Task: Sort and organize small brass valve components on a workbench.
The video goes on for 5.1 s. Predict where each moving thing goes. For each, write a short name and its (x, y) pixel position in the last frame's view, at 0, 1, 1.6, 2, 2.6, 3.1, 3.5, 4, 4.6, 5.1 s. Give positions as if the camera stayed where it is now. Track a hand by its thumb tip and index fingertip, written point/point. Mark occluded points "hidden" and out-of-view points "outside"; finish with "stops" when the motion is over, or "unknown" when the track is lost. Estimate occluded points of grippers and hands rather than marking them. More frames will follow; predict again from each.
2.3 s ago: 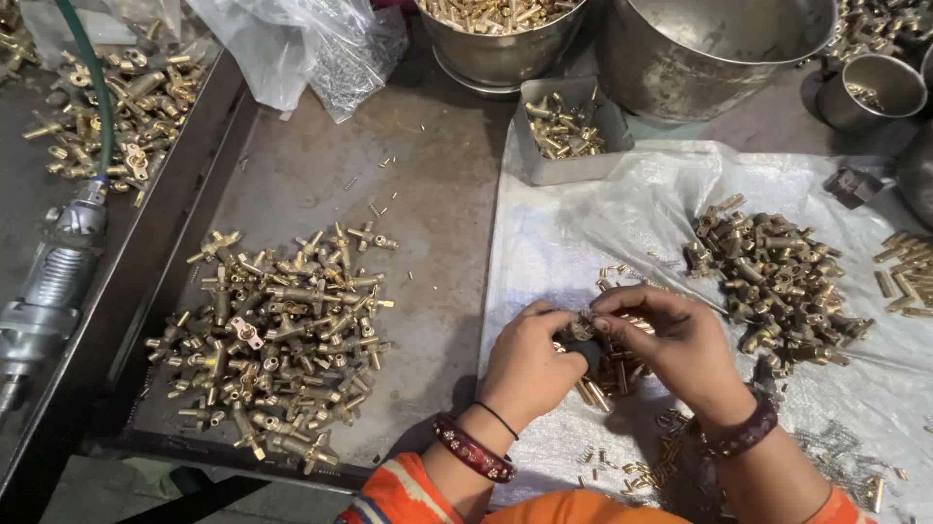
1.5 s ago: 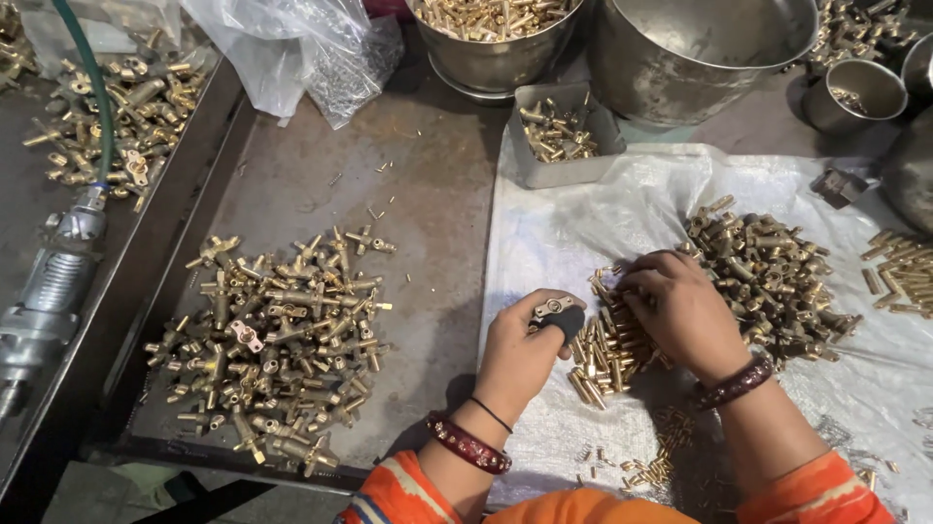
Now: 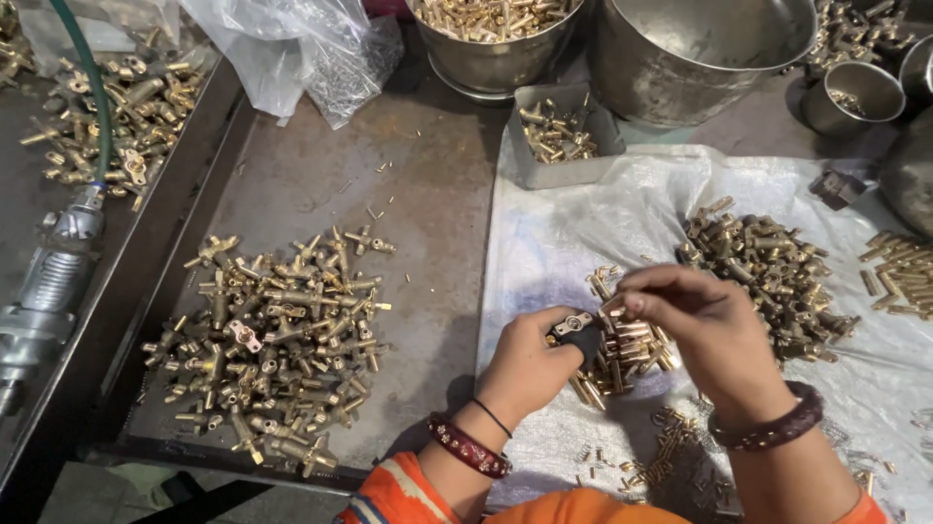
brass valve body: (571, 325) (565, 357) (546, 343) (540, 345) (549, 354) (438, 302) hidden hidden hidden hidden
brass valve body: hidden hidden hidden hidden hidden hidden hidden (535, 353) (554, 401) (543, 404)
left hand: (578, 346)/(588, 318) (578, 313)/(597, 345) (549, 287)/(575, 322) (536, 283)/(556, 308) (555, 300)/(573, 323) (463, 311)/(461, 287) (297, 309)/(288, 265) (563, 377)/(567, 354) (557, 429)/(564, 393) (569, 426)/(565, 404)
right hand: (637, 303)/(628, 285) (625, 309)/(616, 289) (590, 282)/(590, 273) (572, 318)/(572, 303) (576, 337)/(577, 322) (677, 282)/(671, 263) (698, 269)/(699, 251) (603, 399)/(595, 375) (583, 411)/(581, 390) (616, 319)/(612, 298)

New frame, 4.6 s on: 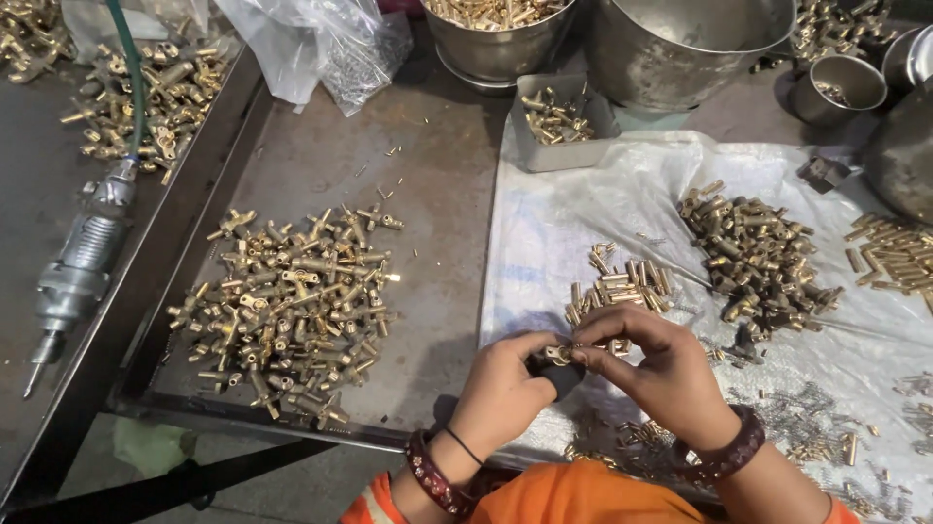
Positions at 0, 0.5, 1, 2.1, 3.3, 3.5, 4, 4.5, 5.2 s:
brass valve body: (554, 354) (543, 352) (572, 345) (556, 314) (554, 345) (557, 345) (555, 319) hidden hidden
brass valve body: hidden hidden hidden hidden hidden hidden (743, 323) (590, 273) (556, 267)
left hand: (557, 378)/(564, 347) (567, 370)/(564, 352) (578, 365)/(594, 342) (556, 287)/(571, 311) (553, 307)/(569, 322) (565, 302)/(579, 320) (544, 312)/(572, 311) (609, 308)/(626, 286) (572, 283)/(570, 246)
right hand: (581, 360)/(579, 340) (612, 276)/(609, 258) (604, 295)/(608, 280) (613, 273)/(610, 244) (569, 333)/(573, 318) (577, 338)/(585, 324) (736, 333)/(740, 306) (656, 257)/(655, 222) (605, 371)/(592, 337)

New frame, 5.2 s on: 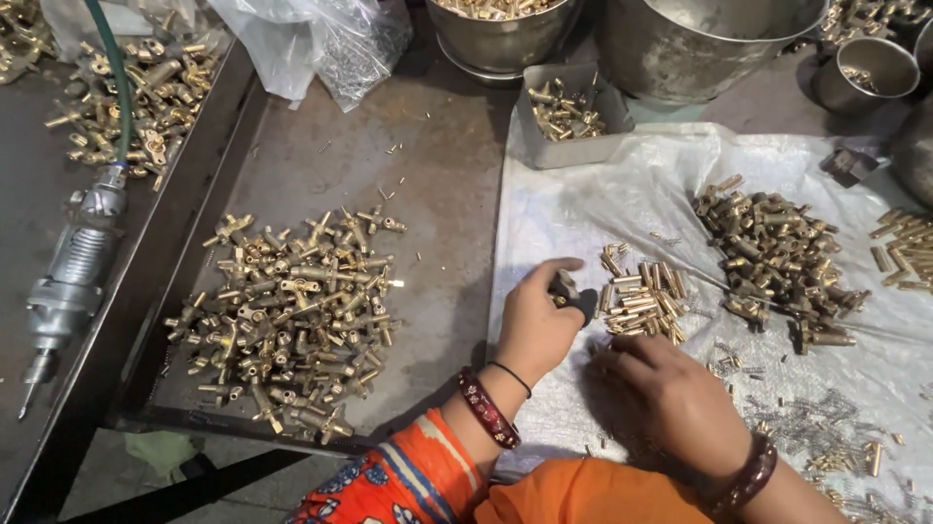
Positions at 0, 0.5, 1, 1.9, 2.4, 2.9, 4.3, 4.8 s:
brass valve body: (564, 287) (579, 294) (590, 302) (590, 307) (606, 326) (589, 293) (625, 323) (617, 332)
left hand: (580, 304)/(578, 265) (581, 313)/(588, 291) (595, 316)/(598, 298) (597, 324)/(600, 307) (618, 349)/(625, 328) (598, 321)/(612, 297) (609, 354)/(631, 333) (624, 359)/(647, 339)
right hand: (615, 396)/(602, 361) (631, 350)/(620, 311) (641, 387)/(619, 342) (638, 457)/(637, 440) (625, 333)/(627, 315) (743, 232)/(730, 226) (658, 309)/(651, 308) (639, 320)/(641, 317)

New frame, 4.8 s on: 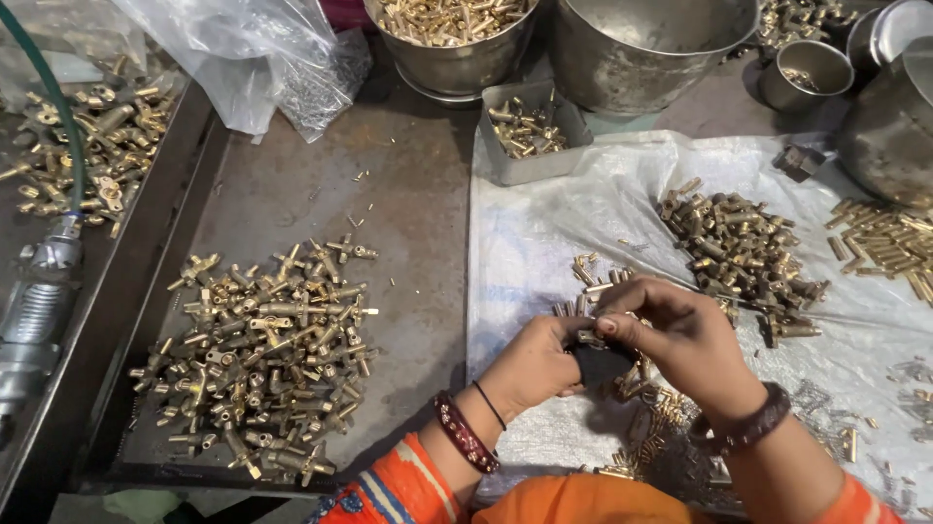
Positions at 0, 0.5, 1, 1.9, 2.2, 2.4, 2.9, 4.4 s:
brass valve body: (590, 338) (572, 339) (547, 329) (565, 352) (566, 343) hidden hidden hidden
brass valve body: hidden (717, 307) (717, 307) (717, 307) (718, 304) (720, 304) (575, 308) (538, 285)
left hand: (599, 364)/(619, 342) (578, 304)/(593, 336) (550, 284)/(572, 324) (565, 306)/(580, 327) (575, 310)/(587, 339) (589, 347)/(602, 343) (587, 333)/(592, 307) (548, 304)/(564, 281)
right hand: (610, 325)/(612, 322) (673, 371)/(667, 353) (653, 393)/(652, 374) (585, 344)/(586, 321) (709, 303)/(724, 280) (710, 316)/(715, 301) (692, 331)/(687, 303) (642, 254)/(641, 238)

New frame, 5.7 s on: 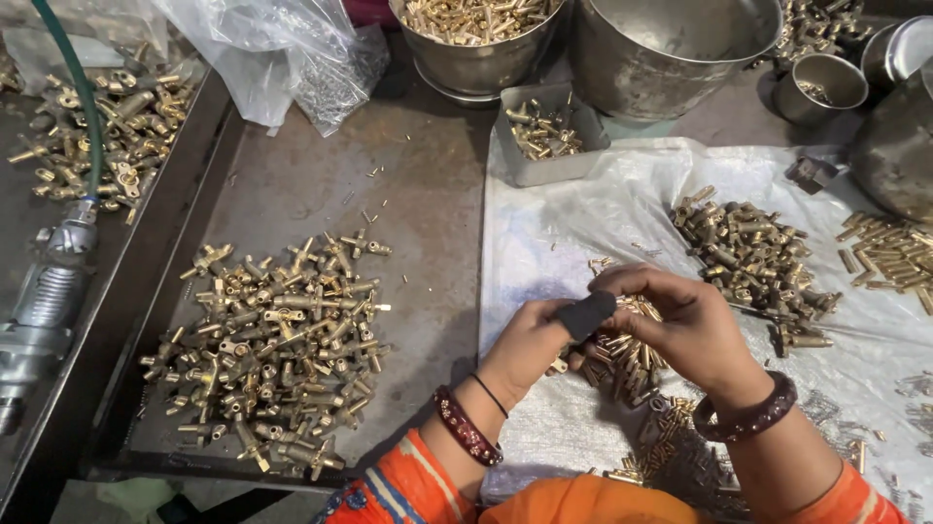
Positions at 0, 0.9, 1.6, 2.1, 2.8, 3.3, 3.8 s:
brass valve body: (571, 349) (543, 308) (547, 322) (553, 335) hidden hidden hidden
brass valve body: hidden hidden hidden hidden (731, 275) (728, 278) (587, 312)
left hand: (592, 325)/(603, 324) (538, 259)/(567, 298) (546, 270)/(557, 298) (558, 282)/(566, 312) (404, 270)/(392, 250) (571, 329)/(563, 277) (586, 339)/(603, 308)
right hand: (609, 318)/(602, 295) (601, 268)/(597, 249) (569, 310)/(569, 293) (572, 322)/(568, 309) (719, 274)/(724, 260) (722, 275)/(729, 262) (651, 244)/(655, 230)

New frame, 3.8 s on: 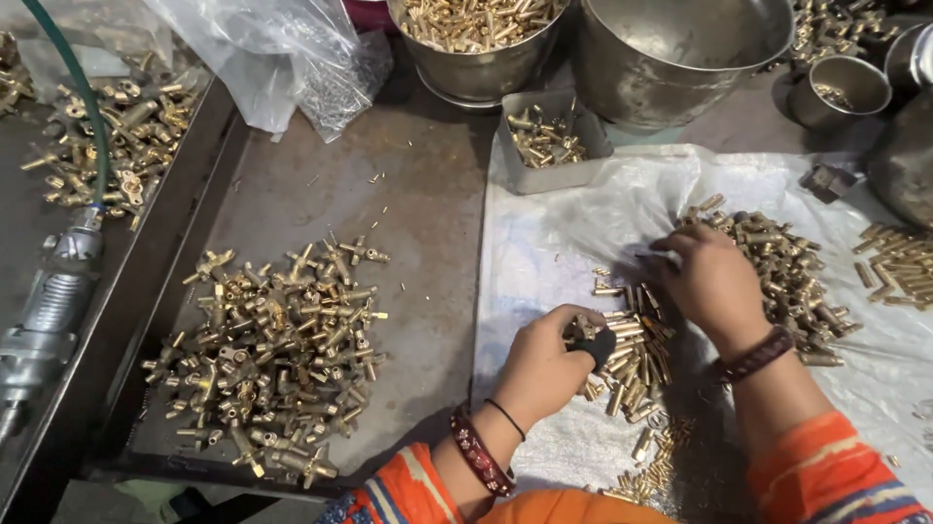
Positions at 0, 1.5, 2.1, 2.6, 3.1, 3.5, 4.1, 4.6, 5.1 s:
brass valve body: (585, 329) (561, 313) (588, 325) (594, 338) (591, 364) (575, 350) (554, 330) (566, 350) (599, 372)
left hand: (583, 357)/(602, 324) (571, 338)/(592, 312) (583, 354)/(593, 322) (589, 365)/(603, 345) (595, 332)/(607, 350) (621, 369)/(629, 388) (545, 290)/(561, 317) (555, 312)/(573, 320) (577, 318)/(621, 365)
right hand: (654, 257)/(659, 243) (611, 292)/(611, 271) (625, 320)/(611, 303) (626, 324)/(611, 310) (615, 337)/(598, 286) (559, 269)/(559, 256) (575, 335)/(574, 315) (578, 345)/(582, 329) (786, 314)/(794, 307)

